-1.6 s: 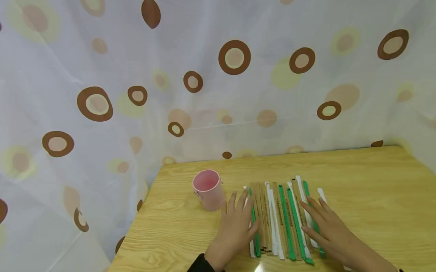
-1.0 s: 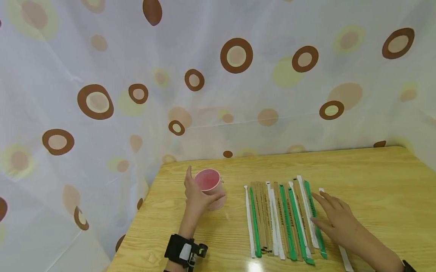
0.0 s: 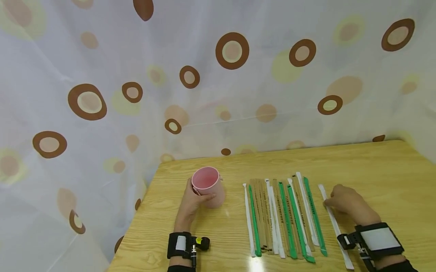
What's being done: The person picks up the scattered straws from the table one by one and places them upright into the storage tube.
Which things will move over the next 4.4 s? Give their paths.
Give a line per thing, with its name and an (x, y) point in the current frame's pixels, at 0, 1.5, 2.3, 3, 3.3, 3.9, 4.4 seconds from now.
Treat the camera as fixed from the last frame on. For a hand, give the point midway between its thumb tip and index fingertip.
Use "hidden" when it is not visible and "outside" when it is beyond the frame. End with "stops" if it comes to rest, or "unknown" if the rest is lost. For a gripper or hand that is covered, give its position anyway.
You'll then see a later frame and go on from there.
white wrapped straw: hidden (335, 217) (314, 197) (300, 191) (291, 187) (262, 192) (234, 175)

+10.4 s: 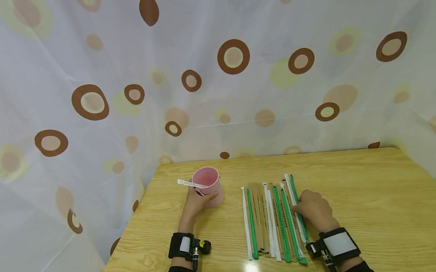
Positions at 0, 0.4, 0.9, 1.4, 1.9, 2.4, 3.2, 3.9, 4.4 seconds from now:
green wrapped straw: (299, 209) (301, 207) (302, 200) (303, 188) (302, 179) (296, 175) (278, 174) (238, 175) hidden
right hand: (299, 206) (301, 204) (301, 193) (301, 184) (300, 179) (297, 175) (279, 175) (242, 179) unknown

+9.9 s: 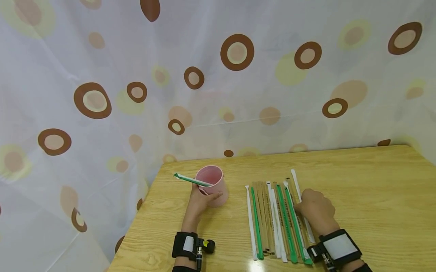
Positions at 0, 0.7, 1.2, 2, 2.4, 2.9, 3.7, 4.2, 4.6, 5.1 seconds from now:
white wrapped straw: (301, 202) (298, 194) (293, 180) (291, 175) (282, 176) (261, 179) (205, 164) (193, 175) (192, 176) (193, 180)
right hand: (301, 205) (298, 196) (295, 181) (293, 178) (284, 180) (264, 184) (213, 169) (201, 180) (204, 181) (218, 176)

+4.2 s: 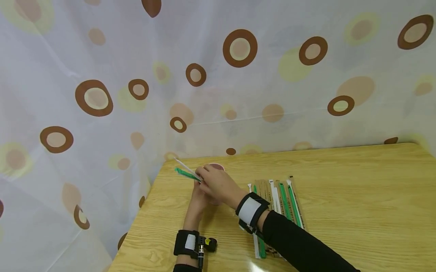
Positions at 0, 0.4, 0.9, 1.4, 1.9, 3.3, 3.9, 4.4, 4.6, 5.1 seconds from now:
brown paper-wrapped straw: (300, 210) (300, 210) (300, 210) (300, 210) (300, 210) (301, 208) (302, 194) (301, 174) (301, 165) (304, 161)
right hand: (203, 179) (205, 180) (220, 174) (257, 175) (295, 193) (303, 204) (301, 193) (303, 172) (304, 168) (306, 164)

